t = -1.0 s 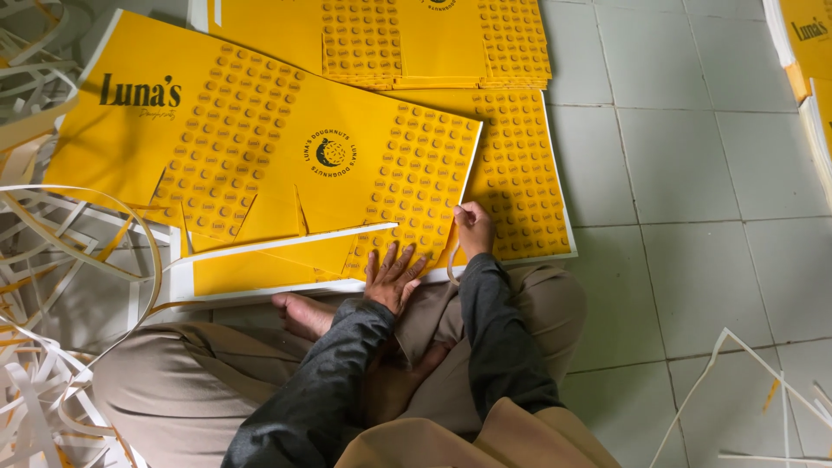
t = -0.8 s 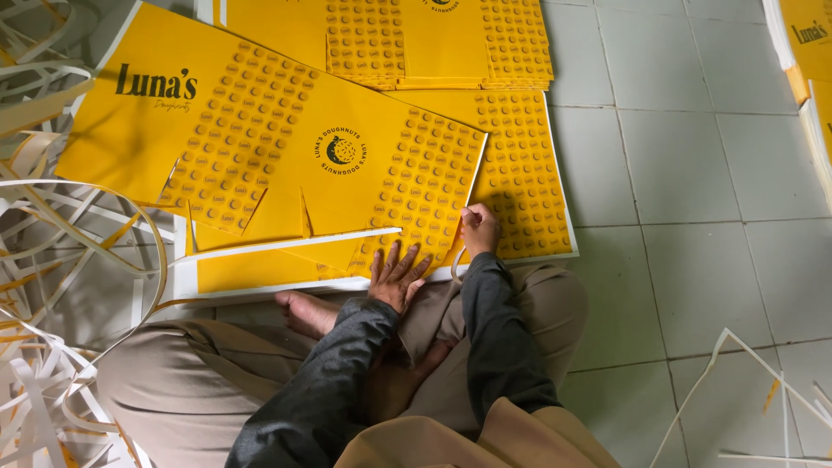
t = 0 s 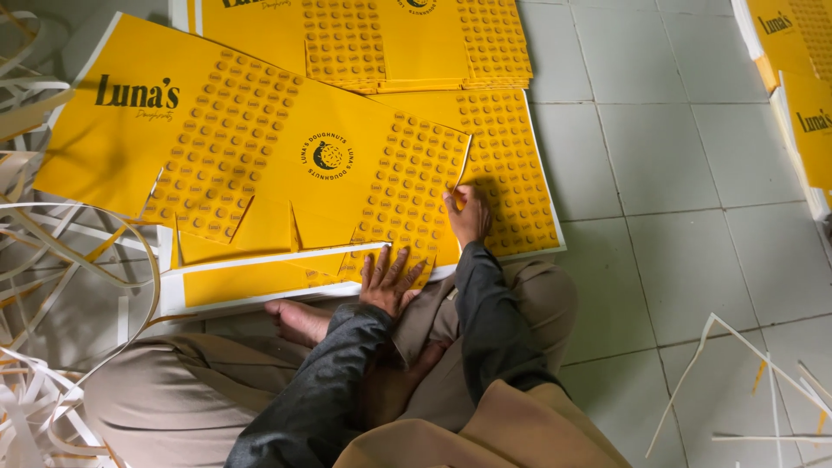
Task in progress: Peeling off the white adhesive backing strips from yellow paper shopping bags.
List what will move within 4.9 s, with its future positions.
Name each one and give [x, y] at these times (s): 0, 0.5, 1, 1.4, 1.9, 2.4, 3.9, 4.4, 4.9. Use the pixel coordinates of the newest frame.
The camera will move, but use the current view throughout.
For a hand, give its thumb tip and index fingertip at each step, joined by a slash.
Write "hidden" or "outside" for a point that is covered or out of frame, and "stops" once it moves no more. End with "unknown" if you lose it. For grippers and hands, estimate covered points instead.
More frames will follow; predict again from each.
yellow Luna's paper bag: [270, 153] [277, 151] [270, 147] [257, 161] [214, 162] [217, 146] [416, 141] [402, 69] [369, 6]
short white backing strip: [458, 190] [497, 195] [398, 208] [318, 238] [176, 230] [170, 226] hidden hidden hidden
long white backing strip: [266, 257] [266, 257] [266, 257] [249, 247] [202, 198] [191, 172] stops
left hand: [423, 290]/[425, 264] [420, 284]/[423, 261] [417, 284]/[396, 243] [336, 255]/[323, 231] [177, 257]/[131, 240] [277, 251]/[271, 220] [272, 237]/[228, 215] [307, 207]/[285, 166] [272, 86]/[258, 68]
right hand: [445, 195]/[457, 191] [503, 183]/[502, 181] [412, 220]/[412, 216] [368, 262]/[357, 244] [364, 287]/[362, 242] [365, 272]/[368, 248] [592, 200]/[601, 197] [570, 144]/[578, 138] [516, 62]/[519, 58]

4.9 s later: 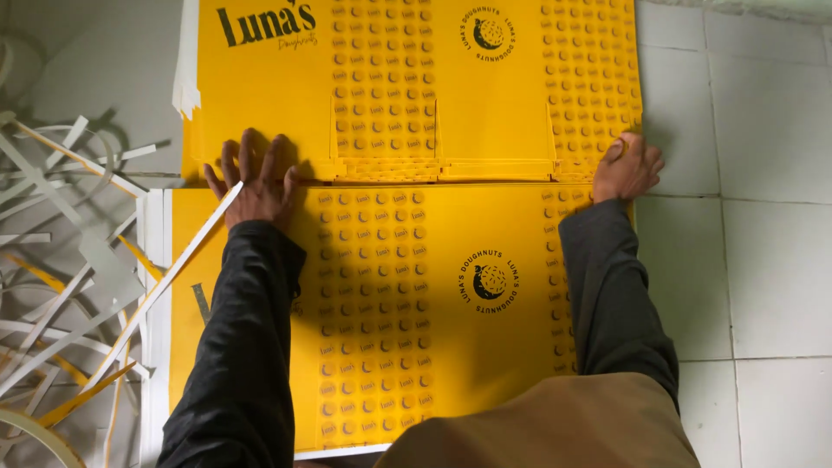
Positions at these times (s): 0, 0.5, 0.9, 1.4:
left hand: [295, 168]/[280, 140] [341, 298]/[323, 255] [381, 430]/[370, 400] outside/[361, 444]
right hand: [619, 144]/[625, 139] [508, 255]/[510, 228] [391, 407]/[380, 387] [376, 431]/[366, 407]

